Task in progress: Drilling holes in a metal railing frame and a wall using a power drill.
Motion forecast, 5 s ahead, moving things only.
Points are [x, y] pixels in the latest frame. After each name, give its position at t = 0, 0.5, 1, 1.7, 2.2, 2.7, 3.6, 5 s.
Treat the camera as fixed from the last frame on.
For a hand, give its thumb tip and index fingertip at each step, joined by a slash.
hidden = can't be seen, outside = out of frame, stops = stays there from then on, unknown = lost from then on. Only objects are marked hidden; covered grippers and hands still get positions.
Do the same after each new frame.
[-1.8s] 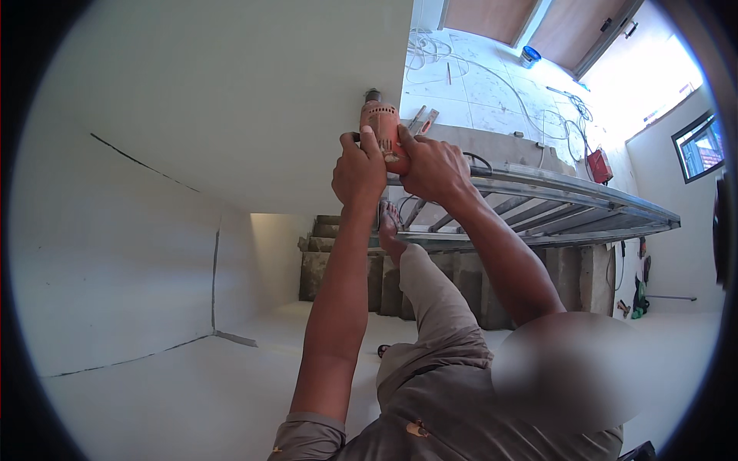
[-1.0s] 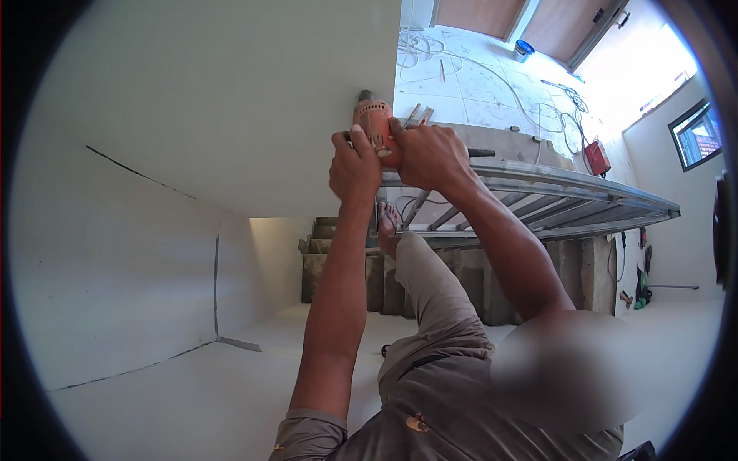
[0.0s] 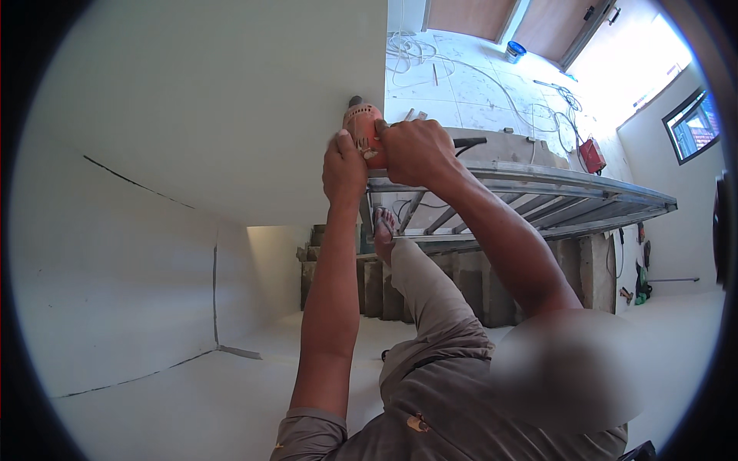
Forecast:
left hand: [340, 131]/[338, 132] [342, 130]/[353, 140] [339, 128]/[352, 134] [338, 128]/[348, 136] [342, 128]/[351, 136] [337, 130]/[354, 142] [343, 128]/[340, 132] [343, 129]/[344, 142]
right hand: [399, 164]/[397, 145] [397, 160]/[400, 147] [393, 157]/[401, 145] [397, 155]/[396, 141] [397, 156]/[400, 144] [400, 158]/[389, 134] [398, 162]/[399, 145] [397, 169]/[385, 133]

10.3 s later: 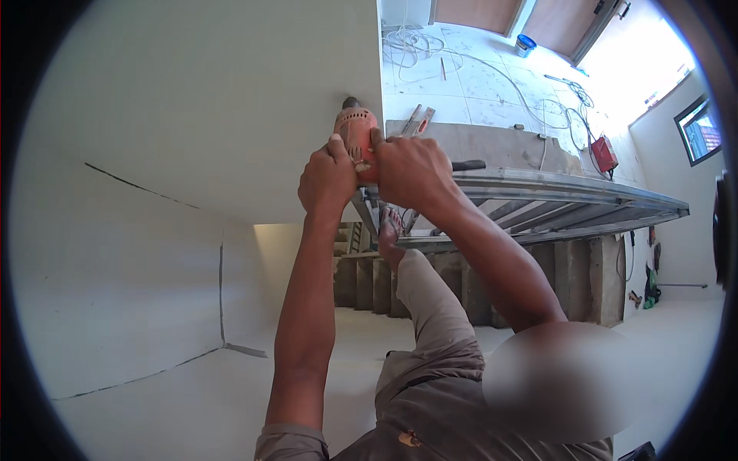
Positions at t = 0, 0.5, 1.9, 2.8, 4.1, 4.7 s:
right hand: [390, 171]/[384, 143] [391, 171]/[383, 139] [390, 166]/[388, 145] [394, 167]/[381, 128] stops

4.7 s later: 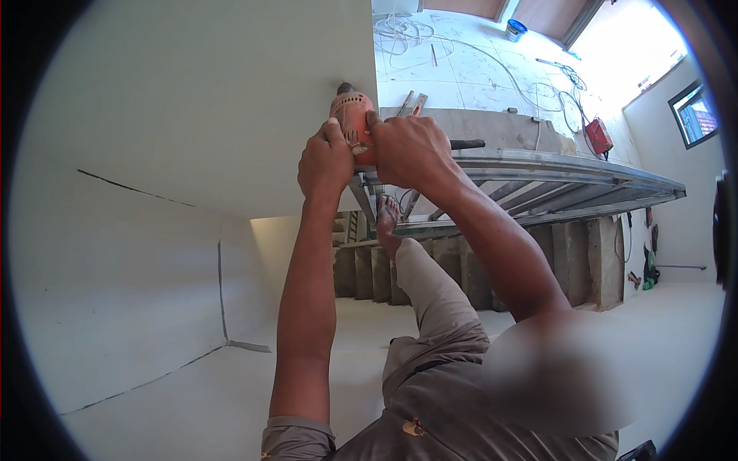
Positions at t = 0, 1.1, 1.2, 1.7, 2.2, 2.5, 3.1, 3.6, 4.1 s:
orange power drill: [354, 123] [352, 127] [351, 127] [351, 136] [351, 140] [351, 141] [351, 144] [351, 148] [350, 152]
right hand: [393, 160]/[379, 122] [391, 169]/[381, 137] [390, 171]/[380, 137] [392, 182]/[376, 135] [390, 189]/[375, 140] [391, 191]/[376, 142] [390, 194]/[376, 141] [390, 198]/[376, 145] [389, 204]/[376, 150]

